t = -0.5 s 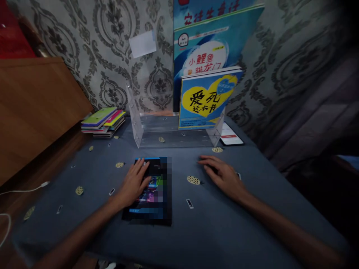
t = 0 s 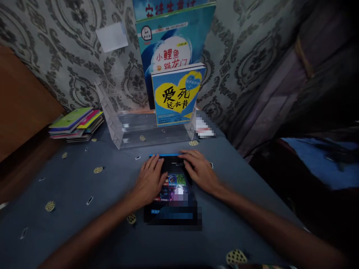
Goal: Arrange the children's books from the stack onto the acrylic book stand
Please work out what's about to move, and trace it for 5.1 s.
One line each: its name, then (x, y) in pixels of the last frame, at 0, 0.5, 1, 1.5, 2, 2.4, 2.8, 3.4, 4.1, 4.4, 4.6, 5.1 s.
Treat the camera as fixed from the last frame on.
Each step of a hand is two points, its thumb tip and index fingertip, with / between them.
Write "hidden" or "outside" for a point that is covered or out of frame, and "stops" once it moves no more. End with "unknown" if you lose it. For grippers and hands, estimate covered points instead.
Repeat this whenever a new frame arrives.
blue Earth-cover book with black back: (170, 187) (170, 187) (172, 186) (172, 181) (173, 179) (173, 181) (180, 220) (183, 264) (168, 183) (162, 174) (163, 177) (161, 182)
left hand: (167, 172)/(165, 160) (166, 172)/(165, 160) (166, 172)/(163, 159) (169, 169)/(174, 160) (195, 219)/(207, 209) (189, 215)/(206, 209) outside/(222, 261) outside (140, 181)/(146, 180) (137, 160)/(141, 163) (147, 160)/(149, 161) (147, 173)/(146, 167)
right hand: (185, 160)/(175, 158) (181, 169)/(175, 161) (185, 166)/(178, 158) (183, 160)/(174, 154) (184, 160)/(175, 154) (199, 191)/(186, 183) (215, 240)/(196, 220) outside (193, 201)/(190, 193) (185, 190)/(183, 186) (180, 193)/(175, 188) (175, 188)/(173, 189)

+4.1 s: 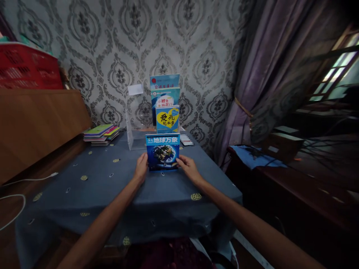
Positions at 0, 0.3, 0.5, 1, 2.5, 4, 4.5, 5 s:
blue Earth-cover book with black back: (163, 153) (161, 152) (161, 155) (159, 162) (160, 163) (165, 164) (171, 165) (172, 169)
left hand: (150, 150)/(152, 155) (148, 145)/(149, 149) (152, 148)/(153, 151) (151, 159)/(150, 158) (163, 162)/(162, 169) (158, 151)/(157, 153) (159, 157)/(154, 163) (158, 157)/(161, 157)
right hand: (174, 157)/(175, 162) (170, 152)/(171, 158) (169, 153)/(167, 158) (167, 159)/(166, 164) (174, 156)/(168, 155) (173, 149)/(175, 151) (174, 149)/(176, 153) (179, 154)/(175, 153)

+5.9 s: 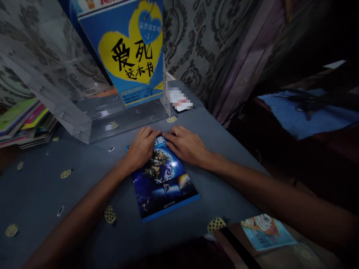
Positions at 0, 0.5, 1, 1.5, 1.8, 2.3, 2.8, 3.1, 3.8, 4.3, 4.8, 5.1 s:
blue Earth-cover book with black back: (160, 173) (158, 171) (157, 170) (156, 177) (155, 176) (156, 177) (155, 180) (158, 180) (157, 176) stops
left hand: (155, 137)/(163, 132) (173, 172)/(186, 171) (178, 198)/(198, 197) (136, 228)/(148, 219) (138, 236)/(149, 225) (140, 227)/(148, 221) (175, 223)/(173, 202) (170, 218)/(173, 200) (166, 197)/(167, 183) (136, 151)/(137, 143) (126, 149)/(133, 144) (126, 149)/(134, 145)
right hand: (165, 141)/(162, 136) (165, 141)/(162, 135) (163, 148)/(163, 139) (161, 244)/(149, 221) (176, 244)/(163, 217) (202, 230)/(182, 213) (200, 242)/(177, 230) (201, 197)/(182, 178) (175, 180)/(164, 170) (161, 146)/(156, 139) (160, 144)/(152, 138) (165, 142)/(160, 139)

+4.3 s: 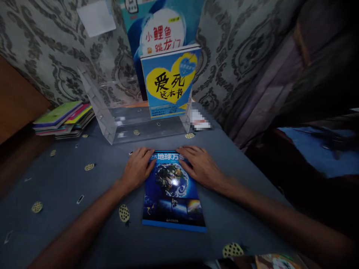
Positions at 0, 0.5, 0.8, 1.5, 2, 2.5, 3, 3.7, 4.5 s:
blue Earth-cover book with black back: (171, 185) (172, 188) (172, 187) (173, 186) (175, 188) (166, 135) (171, 171) (176, 173) (177, 170)
left hand: (155, 159)/(156, 152) (146, 155)/(152, 152) (147, 156)/(153, 153) (142, 169)/(155, 163) (150, 180)/(167, 177) (152, 150)/(154, 151) (164, 171)/(162, 163) (166, 175)/(171, 166) (185, 208)/(197, 194)
right hand: (179, 159)/(174, 151) (178, 157)/(171, 150) (183, 155)/(178, 152) (183, 157)/(178, 152) (182, 157)/(176, 152) (194, 139)/(180, 155) (184, 152)/(176, 145) stops

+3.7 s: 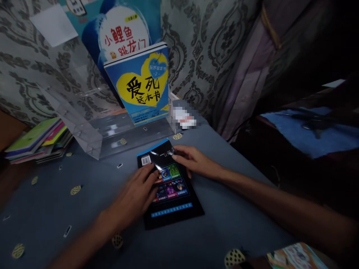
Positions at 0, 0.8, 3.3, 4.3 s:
blue Earth-cover book with black back: (166, 182) (166, 178) (151, 165) (116, 88)
left hand: (156, 186)/(161, 174) (180, 220)/(190, 201) (118, 161)/(134, 159) (55, 91)/(86, 84)
right hand: (169, 157)/(166, 158) (171, 157)/(167, 160) (174, 152)/(169, 143) (143, 75)/(140, 78)

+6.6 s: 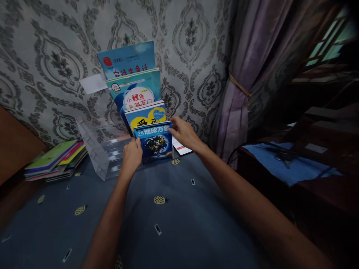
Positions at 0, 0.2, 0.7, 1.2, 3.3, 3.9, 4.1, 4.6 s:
lime green book: (50, 155) (50, 155) (50, 155) (50, 155) (50, 155) (48, 161) (46, 162) (51, 179)
left hand: (138, 137)/(141, 143) (138, 138)/(141, 144) (137, 142)/(141, 150) (139, 145)/(142, 148) (63, 161)/(48, 158) (60, 172)/(51, 161) (56, 171)/(53, 164) (59, 195)/(63, 192)

